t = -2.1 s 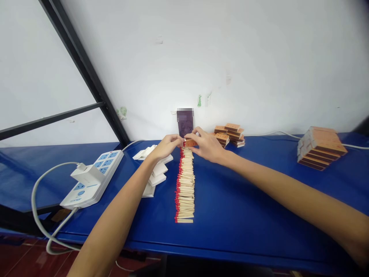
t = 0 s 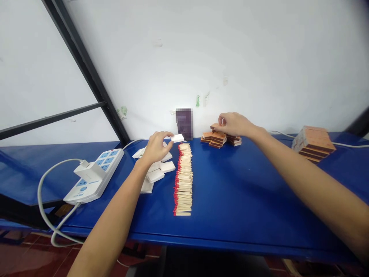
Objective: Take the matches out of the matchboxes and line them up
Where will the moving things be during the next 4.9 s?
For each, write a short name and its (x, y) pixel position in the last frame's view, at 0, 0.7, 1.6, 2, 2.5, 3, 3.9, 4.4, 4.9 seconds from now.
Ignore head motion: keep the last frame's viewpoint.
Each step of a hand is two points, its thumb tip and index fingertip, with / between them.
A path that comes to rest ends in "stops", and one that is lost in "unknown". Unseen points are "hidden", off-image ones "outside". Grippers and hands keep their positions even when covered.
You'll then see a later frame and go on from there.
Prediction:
orange matchbox sleeve: (217, 127) (211, 134) (218, 132) stops
white matchbox tray: (178, 138) (153, 144) hidden hidden hidden hidden hidden hidden hidden
orange matchbox sleeve: hidden hidden hidden hidden hidden (275, 154) (259, 141) (228, 168) (196, 146)
orange matchbox sleeve: hidden hidden hidden hidden hidden (273, 159) (256, 145) stops
orange matchbox sleeve: hidden hidden hidden hidden hidden (270, 165) (255, 152) stops
orange matchbox: hidden hidden hidden hidden hidden (266, 169) (251, 157) stops
left hand: (172, 141)/(174, 137) (156, 143)/(157, 142) (167, 160)/(169, 156) (168, 151)/(169, 148) (173, 147)/(173, 147) (176, 148)/(176, 148) (182, 150)/(183, 152) (177, 143)/(178, 148) (186, 133)/(186, 140)
right hand: (214, 128)/(220, 126) (206, 134)/(212, 134) (251, 102)/(252, 106) (339, 121)/(345, 118) (289, 151)/(311, 140) (269, 168)/(269, 150) (256, 146)/(255, 139) (229, 175)/(221, 166) (194, 149)/(190, 144)

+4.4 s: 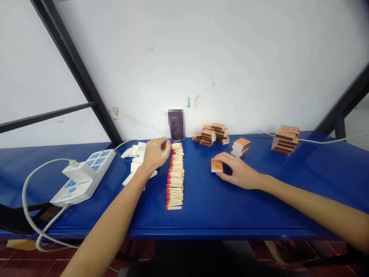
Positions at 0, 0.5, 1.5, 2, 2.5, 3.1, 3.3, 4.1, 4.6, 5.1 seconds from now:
orange matchbox sleeve: (217, 165) (188, 146) (203, 140) (195, 144) stops
left hand: (169, 142)/(170, 148) (178, 133)/(178, 140) (179, 136)/(178, 143) (183, 128)/(184, 133) (179, 137)/(179, 142) (180, 137)/(180, 142) (178, 137)/(179, 141) (183, 131)/(186, 131) (185, 140)/(190, 139) (190, 145)/(191, 142)
right hand: (217, 171)/(210, 163) (186, 149)/(182, 144) (203, 143)/(201, 139) (194, 147)/(193, 143) (191, 144)/(190, 142) (192, 144)/(190, 143) (192, 143)/(190, 142) (190, 145)/(187, 144) (188, 145)/(190, 143) (188, 146)/(191, 143)

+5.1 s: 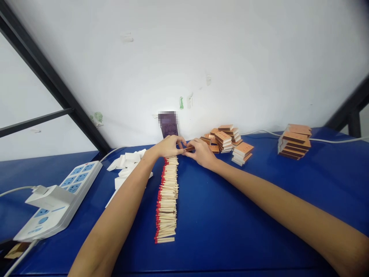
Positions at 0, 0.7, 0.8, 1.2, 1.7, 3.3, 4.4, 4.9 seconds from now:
orange matchbox sleeve: (189, 148) (188, 147) (187, 148) (186, 148) (187, 148) (197, 135) (224, 124) (221, 124)
white matchbox tray: hidden hidden hidden (180, 148) (181, 148) (185, 149) (185, 147) (159, 136)
left hand: (185, 153)/(186, 148) (183, 148)/(186, 146) (183, 149)/(186, 146) (183, 147)/(183, 146) (182, 151)/(182, 145) (182, 153)/(181, 147) (183, 151)/(181, 145) (157, 140)/(156, 136)
right hand: (184, 153)/(186, 149) (189, 149)/(185, 147) (189, 147)/(185, 145) (189, 150)/(187, 148) (191, 151)/(188, 148) (203, 139)/(197, 134) (221, 124)/(223, 120) (235, 130)/(219, 117)

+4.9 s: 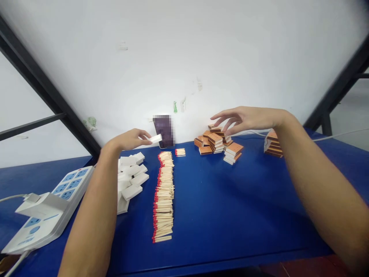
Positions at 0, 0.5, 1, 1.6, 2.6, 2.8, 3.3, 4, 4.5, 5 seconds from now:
white matchbox tray: (155, 139) (133, 152) (153, 157) (152, 159) (150, 162) (150, 162) (150, 162) (150, 162) (150, 162) hidden
orange matchbox sleeve: (235, 148) (234, 148) (234, 148) (233, 147) (216, 168) (212, 163) (186, 147) (187, 147) (185, 150) (186, 151)
orange matchbox sleeve: (234, 155) (234, 155) (232, 155) (231, 154) (213, 176) stops
left hand: (153, 143)/(152, 139) (128, 157)/(129, 151) (133, 155)/(131, 150) (155, 163)/(155, 155) (163, 149)/(155, 150) (166, 131)/(156, 136) (176, 131)/(168, 137) (176, 147)/(178, 142) (175, 148)/(179, 147) (175, 151)/(176, 150)
right hand: (225, 132)/(211, 120) (230, 145)/(235, 141) (231, 155)/(235, 146) (230, 155)/(230, 143) (212, 178)/(212, 167) (209, 175)/(209, 163) (185, 156)/(181, 145) (185, 154)/(181, 149) (189, 153)/(183, 149) (189, 150)/(184, 148)

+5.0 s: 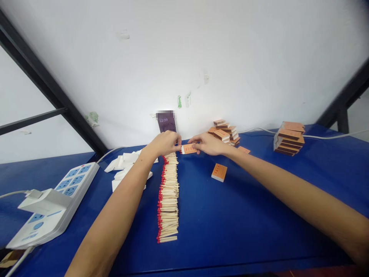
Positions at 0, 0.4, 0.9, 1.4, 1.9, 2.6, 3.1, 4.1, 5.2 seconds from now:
orange matchbox sleeve: (190, 148) (187, 159) (191, 148) (189, 145) (188, 150) (198, 148) (200, 144) stops
white matchbox tray: (183, 149) (183, 148) (184, 146) (182, 145) (181, 150) (185, 150) (185, 150) (159, 141) (148, 151)
left hand: (179, 148)/(180, 147) (179, 148)/(179, 147) (180, 150)/(184, 144) (181, 150)/(181, 145) (182, 154)/(180, 147) (180, 155)/(178, 148) (181, 155)/(179, 147) (156, 147)/(153, 141) (152, 145)/(145, 140)
right hand: (193, 147)/(188, 145) (189, 153)/(190, 153) (193, 142)/(189, 148) (188, 150)/(186, 143) (191, 155)/(185, 147) (204, 149)/(198, 145) (200, 144)/(204, 142) (227, 178)/(211, 171) (187, 167)/(183, 164)

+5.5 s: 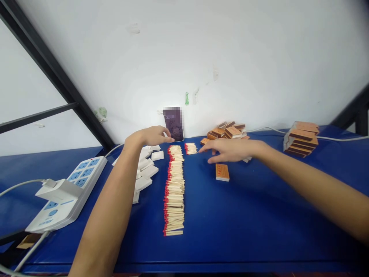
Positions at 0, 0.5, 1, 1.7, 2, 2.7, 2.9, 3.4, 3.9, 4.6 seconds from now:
orange matchbox sleeve: (222, 172) (220, 172) (210, 159) (204, 153) (203, 160) (205, 159) (205, 158) (198, 152) (200, 150) (207, 140)
white matchbox tray: hidden hidden hidden (196, 156) (196, 160) (197, 159) (196, 159) (189, 151) stops
left hand: (174, 142)/(170, 140) (181, 146)/(181, 145) (181, 141)/(181, 142) (185, 145)/(185, 144) (185, 144)/(185, 145) (193, 145)/(192, 147) (190, 144)/(187, 150) (190, 159)/(189, 150) (186, 158)/(185, 148) (186, 157)/(185, 148)
right hand: (209, 162)/(199, 155) (228, 175)/(216, 171) (216, 167)/(205, 161) (206, 159)/(199, 151) (204, 164)/(207, 161) (206, 165)/(202, 158) (206, 163)/(200, 152) (199, 156)/(195, 149) (202, 155)/(198, 147) (208, 143)/(210, 140)

